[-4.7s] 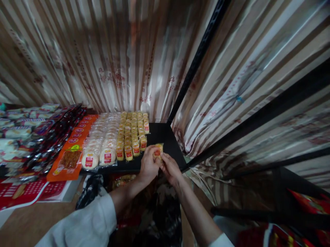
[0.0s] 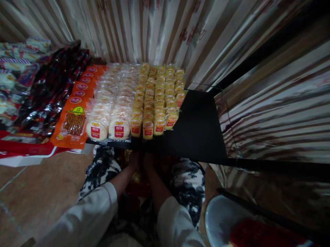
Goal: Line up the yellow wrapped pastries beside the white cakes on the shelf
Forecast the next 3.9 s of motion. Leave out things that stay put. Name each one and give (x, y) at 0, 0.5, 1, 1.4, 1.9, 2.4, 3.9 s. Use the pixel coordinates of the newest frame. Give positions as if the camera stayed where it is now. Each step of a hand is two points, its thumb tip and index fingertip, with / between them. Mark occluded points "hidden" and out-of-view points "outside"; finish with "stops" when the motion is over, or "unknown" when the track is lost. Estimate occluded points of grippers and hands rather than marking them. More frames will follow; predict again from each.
yellow wrapped pastry with red label: hidden hidden (148, 166) (156, 174) (170, 169) (176, 160) (180, 106)

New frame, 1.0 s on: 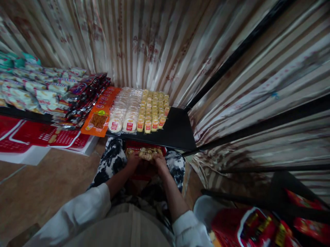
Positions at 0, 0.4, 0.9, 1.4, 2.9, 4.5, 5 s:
yellow wrapped pastry with red label: (146, 156) (153, 156) (163, 145) (166, 140) (168, 115) stops
left hand: (141, 158)/(142, 154) (146, 159)/(148, 152) (160, 143)/(157, 149) (165, 135)/(160, 141) (173, 127)/(169, 123) unknown
right hand: (153, 157)/(153, 157) (161, 155)/(161, 155) (171, 143)/(170, 149) (168, 146)/(167, 135) (168, 117)/(169, 116) (179, 99)/(169, 99) (176, 98)/(166, 99)

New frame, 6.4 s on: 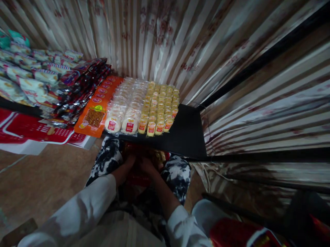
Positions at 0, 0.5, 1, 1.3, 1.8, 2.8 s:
yellow wrapped pastry with red label: hidden hidden hidden hidden (150, 162) (181, 146)
right hand: (137, 160)/(134, 159) (141, 162)/(138, 160) (143, 161)/(140, 161) (147, 162)/(144, 159) (158, 160)/(153, 158) (188, 146)/(184, 141)

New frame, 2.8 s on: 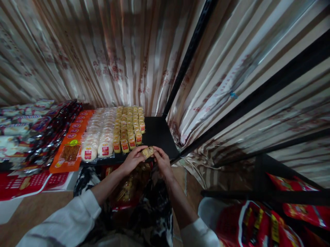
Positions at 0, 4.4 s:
yellow wrapped pastry with red label: (148, 152) (143, 113)
left hand: (147, 157)/(148, 148) (118, 185)/(122, 179)
right hand: (154, 150)/(152, 147) (119, 182)/(120, 180)

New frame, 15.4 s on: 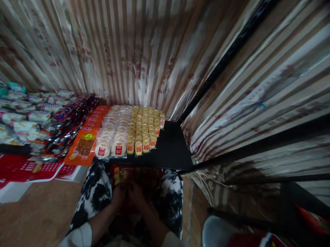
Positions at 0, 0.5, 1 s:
yellow wrapped pastry with red label: hidden (148, 177) (172, 144)
right hand: (130, 187)/(126, 182) (150, 182)/(150, 176) (173, 148)/(175, 141)

